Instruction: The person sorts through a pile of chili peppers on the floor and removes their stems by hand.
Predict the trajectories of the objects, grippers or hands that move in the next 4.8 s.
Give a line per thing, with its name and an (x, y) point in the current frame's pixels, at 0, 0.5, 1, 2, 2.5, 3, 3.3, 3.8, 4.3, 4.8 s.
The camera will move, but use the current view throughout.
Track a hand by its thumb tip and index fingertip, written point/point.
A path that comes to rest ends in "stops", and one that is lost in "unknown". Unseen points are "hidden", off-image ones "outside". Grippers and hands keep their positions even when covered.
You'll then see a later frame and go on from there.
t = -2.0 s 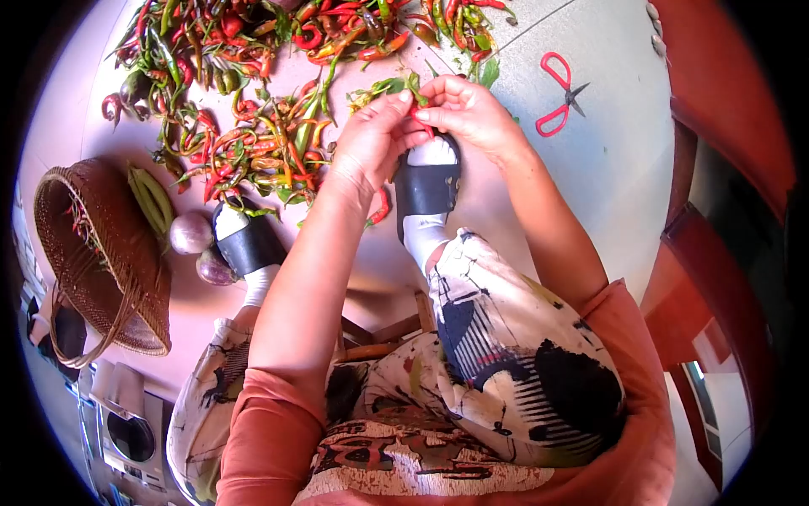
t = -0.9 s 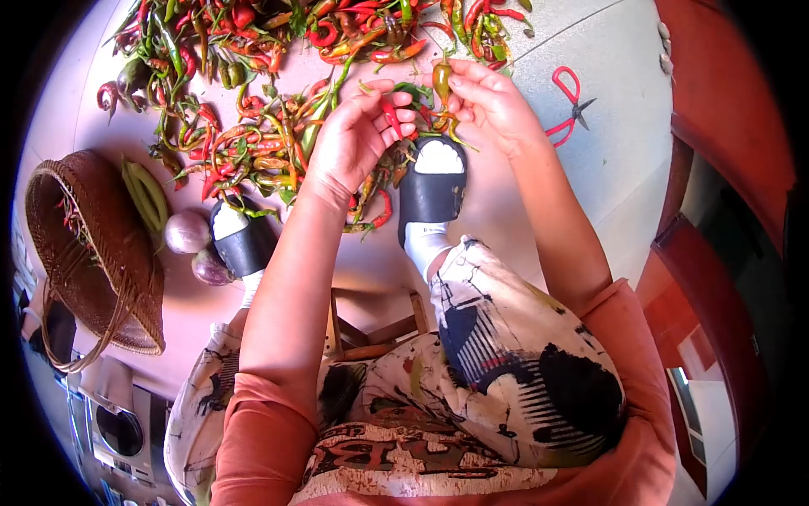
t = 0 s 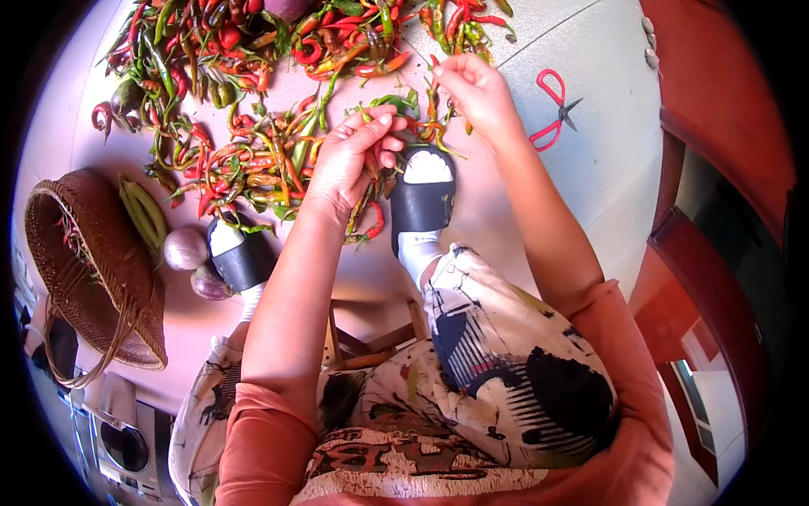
small red chili pepper: (377, 147) (396, 136) (396, 143) (396, 149) (395, 180) (400, 163) (390, 171) (390, 169) (391, 169) (385, 163)
olive-orange chili pepper: (370, 162) (376, 162) (382, 163) hidden hidden (391, 161) (379, 173) (380, 173) (381, 172) (374, 166)
left hand: (385, 115)/(394, 111) (392, 117)/(400, 118) (395, 119)/(404, 123) (394, 120)/(399, 123) (416, 142)/(421, 149) (376, 104)/(410, 113) (385, 122)/(406, 136) (398, 128)/(419, 127) (396, 125)/(415, 122) (395, 123)/(407, 117)
right hand: (438, 71)/(441, 69) (484, 78)/(480, 67) (491, 91)/(492, 82) (482, 84)/(476, 86) (462, 54)/(482, 47) (440, 112)/(433, 110) (461, 92)/(467, 82) (459, 113)/(457, 94) (437, 89)/(450, 86) (471, 96)/(463, 90)

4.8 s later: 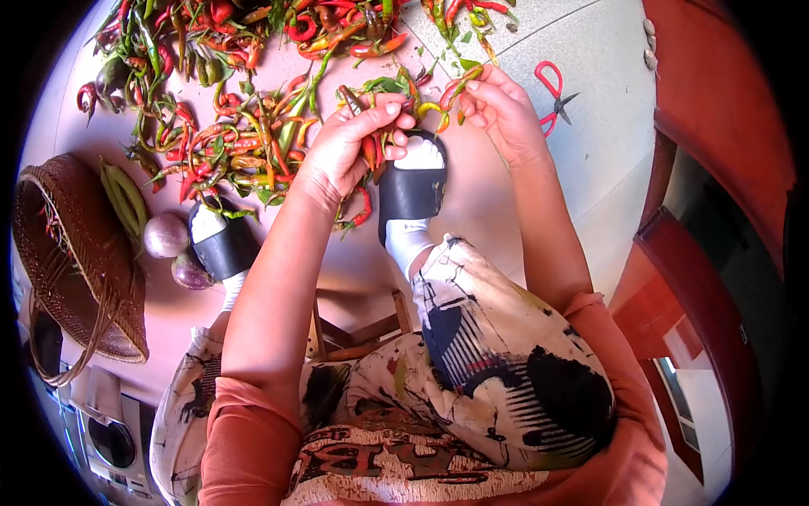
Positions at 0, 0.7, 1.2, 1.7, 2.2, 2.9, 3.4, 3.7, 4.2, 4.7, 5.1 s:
bunch of red and green chili peppers: hidden hidden hidden (450, 12) (432, 89) (401, 78) (398, 76) (416, 96) (421, 81) (403, 89) (409, 81)
long green chili pepper: hidden hidden outside outside outside outside (448, 18) (407, 91) (392, 51) (386, 82) (394, 84)
left hand: (391, 106)/(404, 100) (360, 86)/(359, 85) unknown
right hand: (472, 83)/(464, 76) (469, 82)/(462, 73) (504, 39)/(501, 32) (437, 25)/(455, 26) (445, 110)/(447, 100) (434, 71)/(434, 62) (438, 52)/(459, 55) (497, 17)/(504, 9) (459, 44)/(457, 31) (458, 35)/(470, 24) (496, 43)/(486, 34)

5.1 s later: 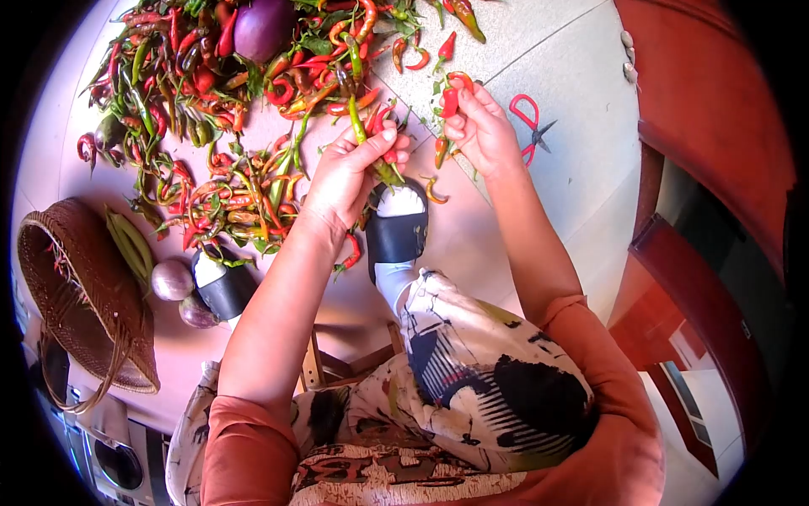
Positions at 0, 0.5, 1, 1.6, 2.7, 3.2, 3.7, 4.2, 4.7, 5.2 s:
bunch of red and green chili peppers: (379, 142) (387, 141) (379, 141) (375, 144) (366, 160) (363, 148) (359, 153) (350, 137) (336, 144) (324, 162)
long green chili pepper: (367, 144) (372, 145) (374, 160) (353, 134) hidden hidden hidden hidden hidden hidden
thick red-green chili pepper: (466, 18) (466, 18) (466, 18) (466, 18) (461, 6) (439, 90) (391, 138) (373, 122) (351, 128) (338, 143)
left hand: (390, 131)/(394, 126) (388, 131)/(398, 116) (359, 112)/(385, 102) (403, 150)/(395, 127) (347, 131)/(377, 115) (368, 117)/(388, 96) (369, 128)/(386, 104) (348, 111)/(364, 92) (325, 119)/(348, 98) (310, 136)/(338, 110)
right hand: (461, 91)/(451, 82) (441, 118)/(418, 110) (411, 154)/(411, 135) (443, 49)/(464, 37) (461, 19)/(472, 9) (456, 90)/(434, 70) (451, 16)/(460, 8) (406, 112)/(400, 98) outside outside

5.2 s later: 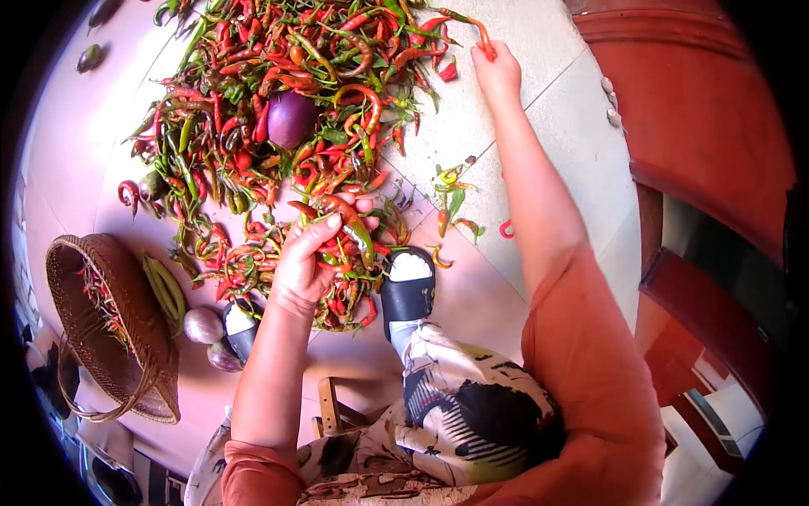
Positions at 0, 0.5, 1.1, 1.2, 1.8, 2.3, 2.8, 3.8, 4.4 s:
bunch of red and green chili peppers: (343, 237) (55, 262) hidden hidden hidden hidden hidden hidden hidden
curved red chili pepper: (488, 51) (472, 123) hidden hidden hidden hidden hidden hidden hidden
long orange-red chili pepper: (478, 28) (497, 76) (466, 56) (464, 56) (408, 148) (420, 154) (436, 150) (342, 218) hidden
stubby red chili pepper: (447, 72) (447, 72) (450, 61) (443, 71) (366, 199) (372, 216) (370, 221) hidden hidden
left hand: (332, 217)/(352, 196) (42, 266)/(49, 235) (61, 248)/(48, 233) (107, 209)/(94, 180) (365, 210)/(365, 189) (377, 230)/(353, 214) (385, 232)/(358, 221) (357, 235)/(368, 223) (82, 288)/(63, 293)
right hand: (466, 51)/(484, 47) (485, 116)/(483, 107) (441, 64)/(457, 76) (444, 73)/(459, 81) (381, 201)/(373, 189) (389, 214)/(382, 199) (402, 207)/(394, 190) (371, 238)/(366, 219) (377, 174)/(390, 153)

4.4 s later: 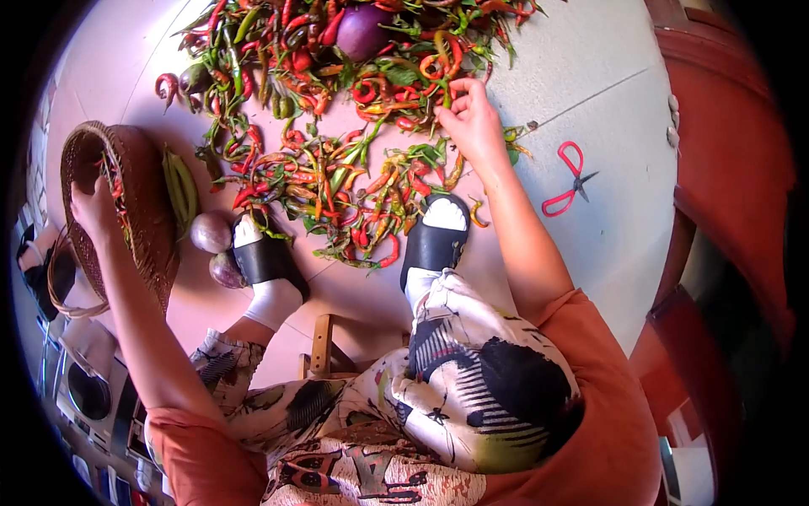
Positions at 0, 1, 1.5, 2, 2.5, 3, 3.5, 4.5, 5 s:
curved green-orange chili pepper: (446, 96) (483, 143) (489, 149) (495, 156) (402, 150) (394, 134) (381, 131) (395, 144) (397, 145)
curled orange chili pepper: (453, 48) (453, 48) (453, 48) (453, 48) (441, 42) (478, 98) (413, 128) (414, 134) (411, 145)
short orange-red chili pepper: hidden hidden hidden hidden hidden (445, 87) (443, 85) (473, 118) (420, 153)
left hand: (94, 177)/(72, 181) (408, 144)/(408, 135) (411, 149)/(427, 139) (415, 148)/(419, 142) (390, 141)/(418, 141) (410, 147)/(420, 137) (402, 147)/(393, 156) (417, 158)/(430, 145) (426, 158)/(430, 148)
right hand: (440, 109)/(457, 93) (491, 125)/(484, 121) (434, 119)/(447, 114) (486, 125)/(477, 122) (447, 62)/(465, 49) (468, 122)/(468, 117) (430, 100)/(445, 104) (466, 137)/(468, 128) (419, 181)/(435, 163)

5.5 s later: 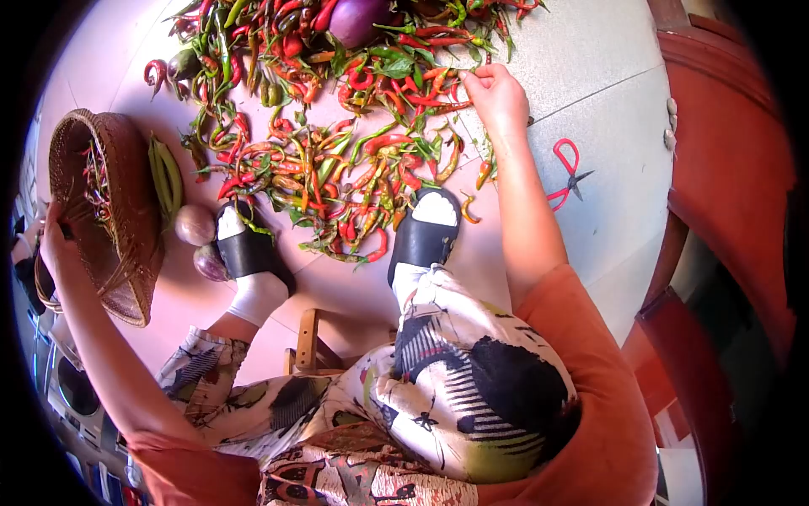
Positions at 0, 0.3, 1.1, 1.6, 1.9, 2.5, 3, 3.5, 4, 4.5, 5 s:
bunch of small red chili peppers: hidden hidden (390, 144) (383, 137) (393, 148) (410, 167) (409, 173) (403, 174) (400, 179) (390, 187) (396, 189)
left hand: (43, 205)/(49, 200) (90, 149)/(84, 145) (398, 155)/(412, 147) (416, 143)/(409, 152) (434, 135)/(425, 122) (414, 139)/(429, 143) (417, 145)/(431, 157) (413, 146)/(423, 158) (421, 157)/(429, 151) (398, 160)/(408, 161) (401, 166)/(408, 168)
right hand: (466, 74)/(480, 76) (484, 91)/(491, 86) (432, 137)/(432, 128) (465, 84)/(455, 74) (470, 96)/(469, 88) (464, 102)/(467, 98) (468, 81)/(467, 83) (474, 125)/(476, 109) (455, 141)/(456, 135) (422, 120)/(432, 124) (436, 136)/(437, 129)

